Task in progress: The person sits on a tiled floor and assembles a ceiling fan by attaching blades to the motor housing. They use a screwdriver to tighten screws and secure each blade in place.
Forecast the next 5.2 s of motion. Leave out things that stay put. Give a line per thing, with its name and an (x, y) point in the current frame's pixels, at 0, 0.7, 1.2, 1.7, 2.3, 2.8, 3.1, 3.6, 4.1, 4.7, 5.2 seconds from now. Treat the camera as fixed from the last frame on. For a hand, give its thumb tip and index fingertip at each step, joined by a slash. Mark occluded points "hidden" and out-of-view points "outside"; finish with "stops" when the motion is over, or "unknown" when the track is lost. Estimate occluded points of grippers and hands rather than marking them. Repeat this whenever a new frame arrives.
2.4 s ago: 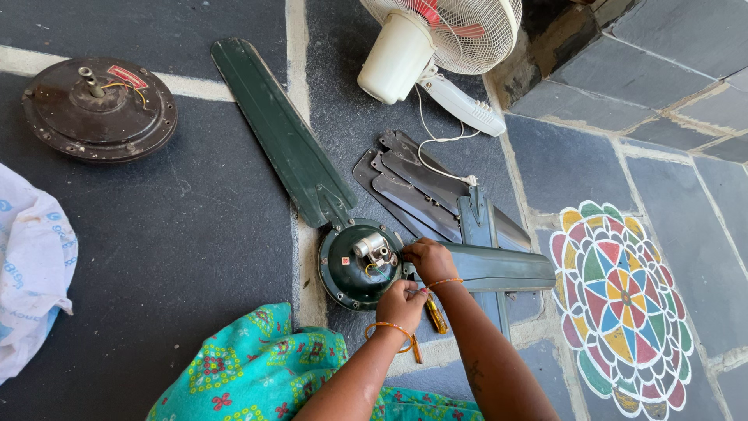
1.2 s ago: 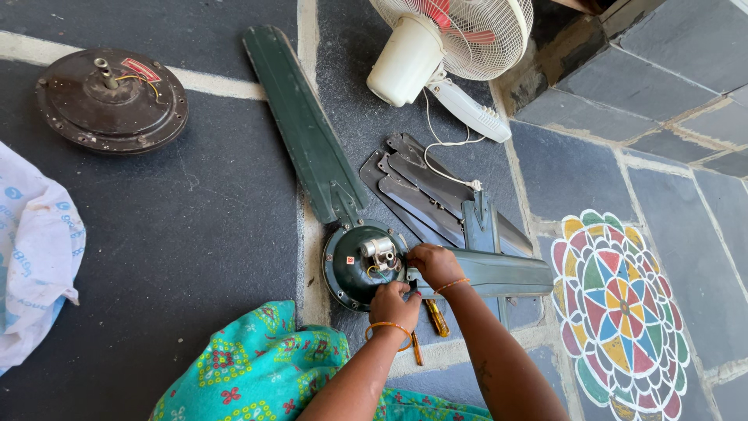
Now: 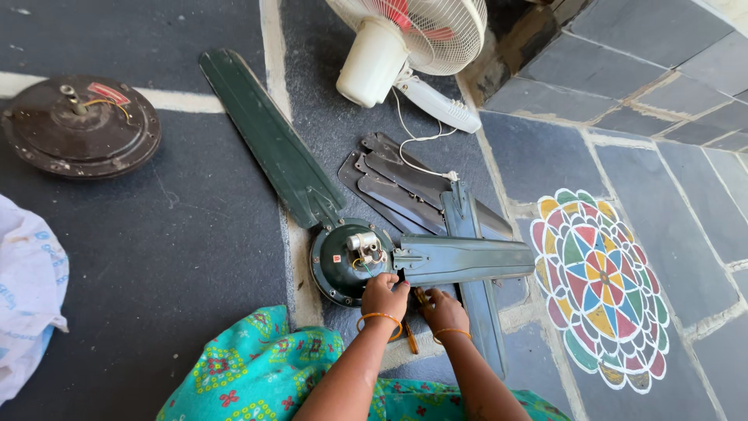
green ceiling fan with two blades: (354, 262) (353, 257) (363, 269) (370, 283) (361, 261) (344, 261) stops
large screwdriver with amber handle: (422, 297) (490, 360) (612, 408) (620, 390) (500, 243) (471, 222) (464, 223) (461, 228) (461, 227) (454, 226) (454, 226)
left hand: (406, 282)/(396, 279) (406, 273)/(396, 271) (384, 296)/(373, 283) (409, 325)/(399, 308) (386, 308)/(393, 292) (379, 304)/(387, 284) stops
right hand: (421, 305)/(428, 294) (501, 359)/(508, 350) (619, 379)/(615, 371) (586, 334)/(602, 320) (492, 218)/(497, 206) (460, 218)/(466, 207) (457, 218)/(466, 210) (450, 220)/(474, 217) (451, 218)/(476, 212) (443, 225)/(463, 209) (445, 226)/(466, 212)

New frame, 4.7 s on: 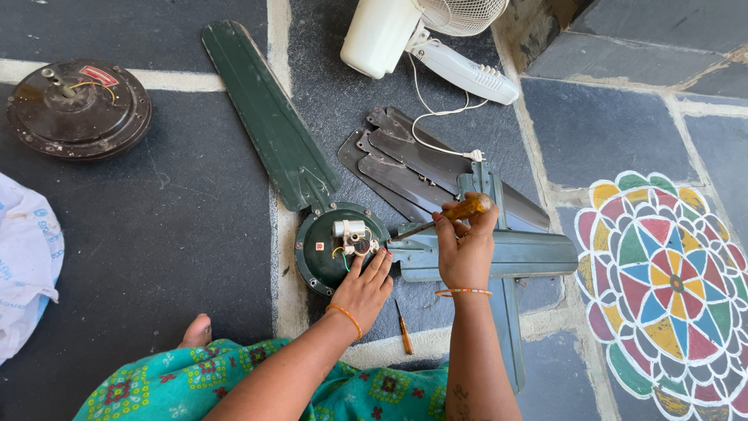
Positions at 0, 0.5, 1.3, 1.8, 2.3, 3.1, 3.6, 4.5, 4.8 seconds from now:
right hand: (441, 216)/(467, 197) (443, 216)/(471, 200) (439, 213)/(470, 204) (436, 219)/(443, 208) (436, 217)/(456, 199) (455, 216)/(469, 184) (457, 208)/(465, 182) (450, 210)/(471, 206) (454, 210)/(470, 198)

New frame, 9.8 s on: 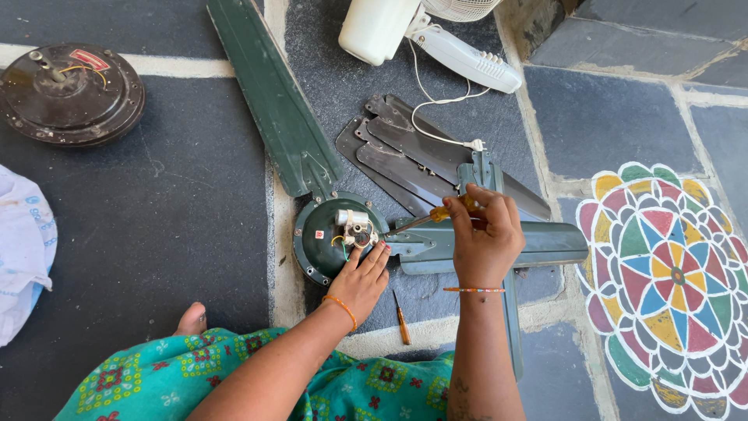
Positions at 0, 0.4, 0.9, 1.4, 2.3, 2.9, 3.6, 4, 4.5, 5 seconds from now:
green ceiling fan with two blades: (341, 239) (341, 238) (343, 238) (347, 241) (367, 245) (372, 247) (369, 247) (363, 245) stops
left hand: (376, 286)/(382, 266) (376, 287)/(384, 265) (369, 310)/(388, 273) (370, 312)/(386, 275) (377, 313)/(390, 282) (381, 310)/(389, 281) (381, 310)/(389, 281) (376, 309)/(383, 281) stops
right hand: (448, 197)/(469, 188) (455, 202)/(467, 185) (437, 200)/(461, 201) (450, 195)/(476, 204) (469, 209)/(488, 186) (465, 218)/(473, 189) (463, 225)/(470, 193) (458, 223)/(466, 198) (451, 220)/(462, 195) (464, 208)/(494, 196)

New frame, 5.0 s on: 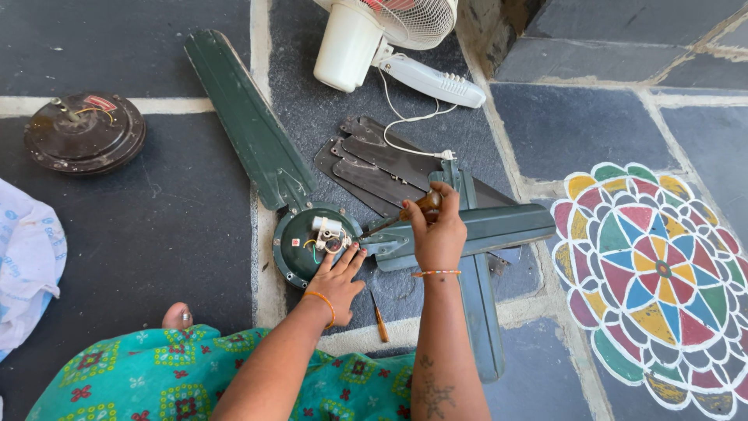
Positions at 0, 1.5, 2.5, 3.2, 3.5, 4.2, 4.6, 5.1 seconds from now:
large screwdriver with amber handle: (406, 214) (525, 362) stops
left hand: (347, 316)/(356, 290) (321, 299)/(312, 271) (149, 267)/(145, 222) (372, 410)/(329, 408) (339, 386)/(330, 379) (415, 227)/(412, 223) (419, 207)/(422, 201) (417, 202)/(414, 202)
right hand: (408, 205)/(434, 192) (516, 388)/(534, 386) outside outside (612, 295)/(625, 274) (480, 227)/(483, 222) (468, 230)/(469, 225) (482, 232)/(483, 226)

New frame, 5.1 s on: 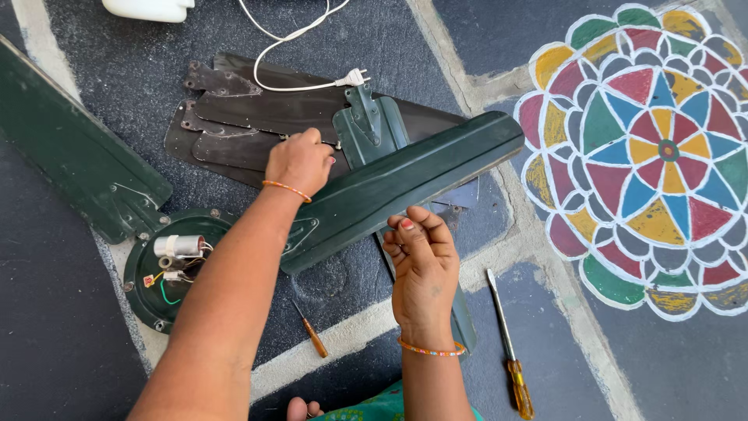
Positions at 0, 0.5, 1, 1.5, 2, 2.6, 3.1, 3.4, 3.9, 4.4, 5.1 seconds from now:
green ceiling fan with two blades: (181, 271) (181, 271) (181, 271) (181, 271) (181, 271) (181, 271) (181, 271) (181, 271) (186, 285) (204, 281) (206, 279)
left hand: (331, 160)/(328, 160) (315, 158)/(312, 160) (291, 157)/(287, 152) (335, 153)/(334, 156) (288, 253)/(292, 254) (184, 332)/(173, 321) (125, 319)/(71, 315) (122, 303)/(95, 297) (135, 302)/(134, 286) (139, 304)/(142, 282) (143, 305)/(144, 282)
right hand: (409, 225)/(411, 212) (411, 227)/(414, 213) (412, 226)/(415, 213) (414, 226)/(416, 213) (297, 275)/(297, 250) (278, 311)/(276, 295) (305, 270)/(307, 265) (344, 270)/(346, 265) (327, 274)/(328, 276) stops

